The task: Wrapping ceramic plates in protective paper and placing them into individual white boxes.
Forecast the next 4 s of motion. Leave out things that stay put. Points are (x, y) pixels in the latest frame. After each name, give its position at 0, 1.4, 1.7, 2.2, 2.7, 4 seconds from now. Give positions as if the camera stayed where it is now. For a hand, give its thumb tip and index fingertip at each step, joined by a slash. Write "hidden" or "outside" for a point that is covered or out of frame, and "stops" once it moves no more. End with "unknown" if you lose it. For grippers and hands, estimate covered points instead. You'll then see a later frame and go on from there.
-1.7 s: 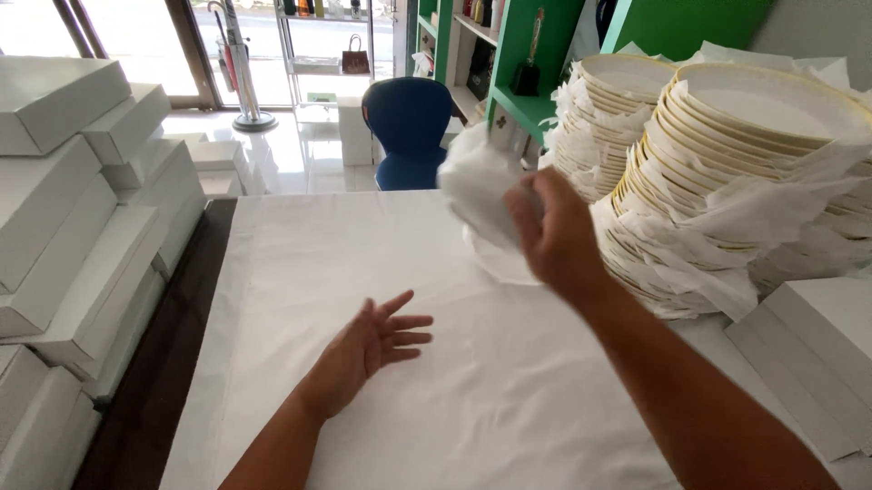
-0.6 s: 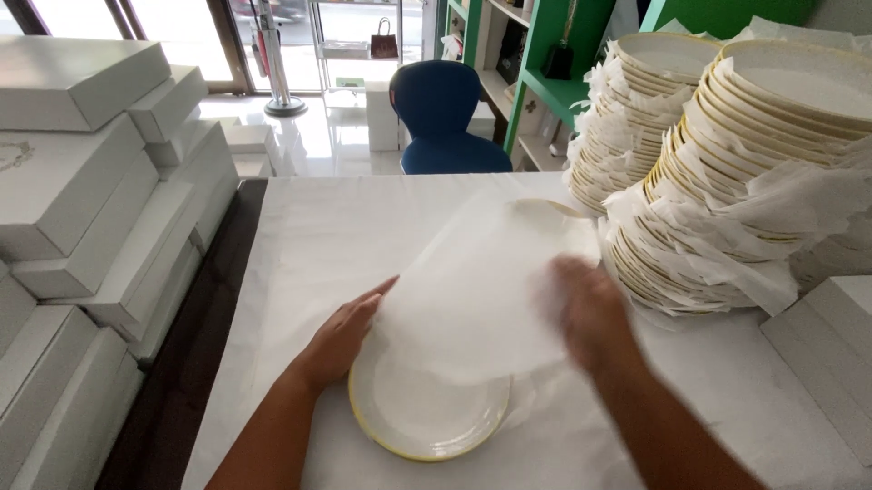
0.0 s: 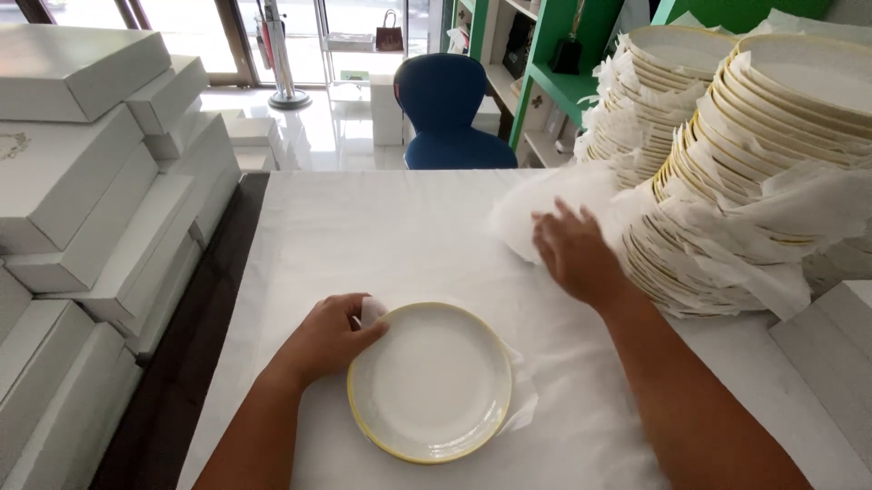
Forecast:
white plate with yellow rim: (429, 381) (443, 374) (457, 246) (445, 273) stops
white plate with yellow rim: hidden (405, 430) (431, 421) stops
white wrapping paper sheet: (559, 211) (559, 234) stops
ribbed white protective sheet: (522, 402) (383, 444) (437, 385) (454, 411) (449, 381) (438, 417)
left hand: (388, 322)/(382, 314) (361, 330)/(363, 350) (376, 330)/(376, 331) (388, 349)/(390, 342) (388, 302)/(393, 295) (339, 485)/(338, 427)
right hand: (533, 237)/(540, 235) (501, 307)/(494, 324) (514, 268)/(515, 295) (509, 278)/(511, 301) (484, 281)/(502, 286) outside/(517, 454)

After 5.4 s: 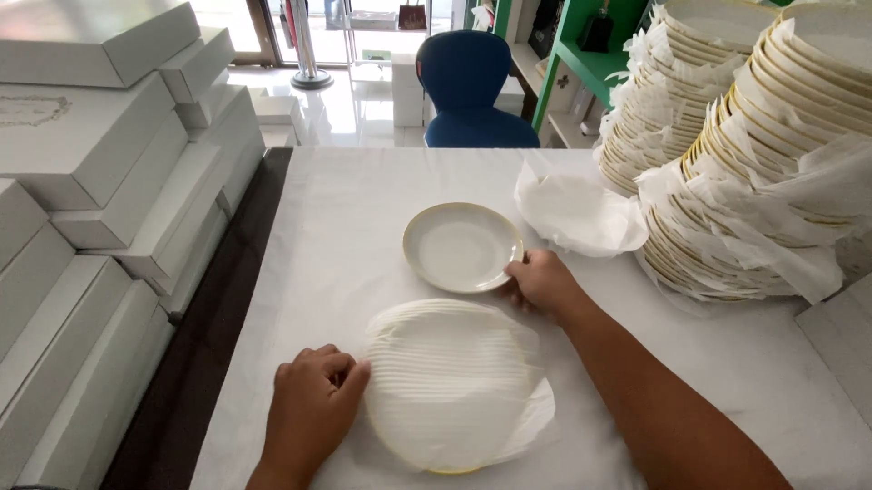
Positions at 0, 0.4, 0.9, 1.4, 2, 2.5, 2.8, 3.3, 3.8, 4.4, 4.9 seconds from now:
white plate with yellow rim: (463, 246) (473, 233) (458, 337) (457, 378) stops
white cardboard box with gold emblem: (65, 133) (65, 133) (65, 133) (65, 133) (65, 133) (65, 133) (65, 133) outside (400, 175) (422, 253) (426, 260)
left hand: (365, 362)/(343, 404) (363, 373)/(341, 399) (364, 383)/(339, 403) (363, 382)/(343, 403) (378, 377)/(348, 403) (365, 283)/(339, 308) (309, 279)/(290, 305) (270, 276)/(260, 301) (308, 268)/(294, 267) (407, 274)/(353, 226) (421, 285)/(368, 229)
right hand: (509, 268)/(510, 277) (537, 252)/(530, 265) (531, 320)/(513, 301) (526, 356)/(506, 330) (519, 336)/(527, 373) (289, 337)/(287, 266) outside outside (462, 226)/(479, 160) (480, 271)/(493, 224) (446, 273)/(431, 246)

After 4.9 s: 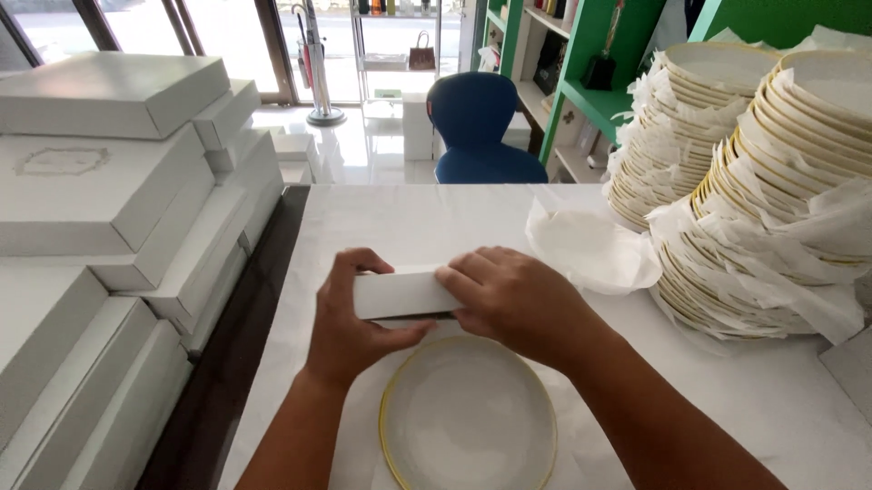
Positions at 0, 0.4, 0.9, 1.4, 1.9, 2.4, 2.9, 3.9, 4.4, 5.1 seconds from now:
white plate with yellow rim: (469, 418) (469, 418) (469, 418) (469, 418) (469, 418) (469, 418) (469, 418) (469, 418) (478, 418) (511, 387)
ribbed white protective sheet: outside outside outside outside outside outside outside outside outside (541, 489)
white cardboard box with gold emblem: (436, 294) (454, 295) (446, 291) (442, 292) (438, 272) (448, 283) (451, 274) (437, 252) (443, 264) (448, 264)
left hand: (431, 323)/(379, 267) (438, 330)/(409, 279) (390, 288)/(394, 288) (381, 286)/(398, 308) (358, 279)/(374, 316) (383, 282)/(378, 283) (343, 285)/(342, 273) (401, 321)/(421, 276) (404, 333)/(432, 286) (441, 375)/(442, 290)
right hand: (456, 311)/(441, 284) (486, 315)/(473, 290) (499, 300)/(503, 276) (479, 292)/(500, 263) (547, 244)/(550, 215) (532, 258)/(515, 256) (551, 243)/(536, 252) (564, 353)/(598, 399) (558, 437)/(533, 405) (576, 406)/(566, 393)

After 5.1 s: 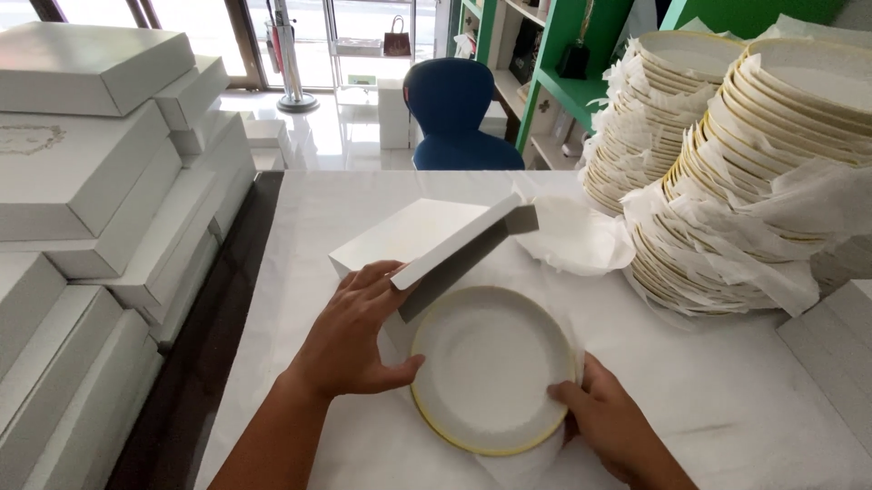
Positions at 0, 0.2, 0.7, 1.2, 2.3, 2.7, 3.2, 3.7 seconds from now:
white plate with yellow rim: (492, 370) (522, 366) (538, 334) (585, 324) hidden hidden (424, 248) (436, 275)
ribbed white protective sheet: (525, 463) (531, 449) (548, 414) hidden hidden hidden (434, 242) (440, 263)
white cardboard box with gold emblem: (429, 249) (428, 246) (468, 272) (475, 290) (421, 268) (445, 346) (427, 289) (433, 295)
left hand: (424, 358)/(424, 274) (429, 358)/(427, 271) (480, 413)/(487, 326) (405, 296)/(365, 254) (375, 292)/(401, 304) (322, 284)/(351, 302) (382, 310)/(298, 234) (368, 313)/(353, 269)
right hand: (556, 385)/(546, 372) (589, 384)/(583, 349) (592, 343)/(598, 350) (583, 319)/(575, 305) (601, 265)/(611, 208) (486, 281)/(485, 230) (431, 309)/(466, 270) (484, 308)/(509, 261)

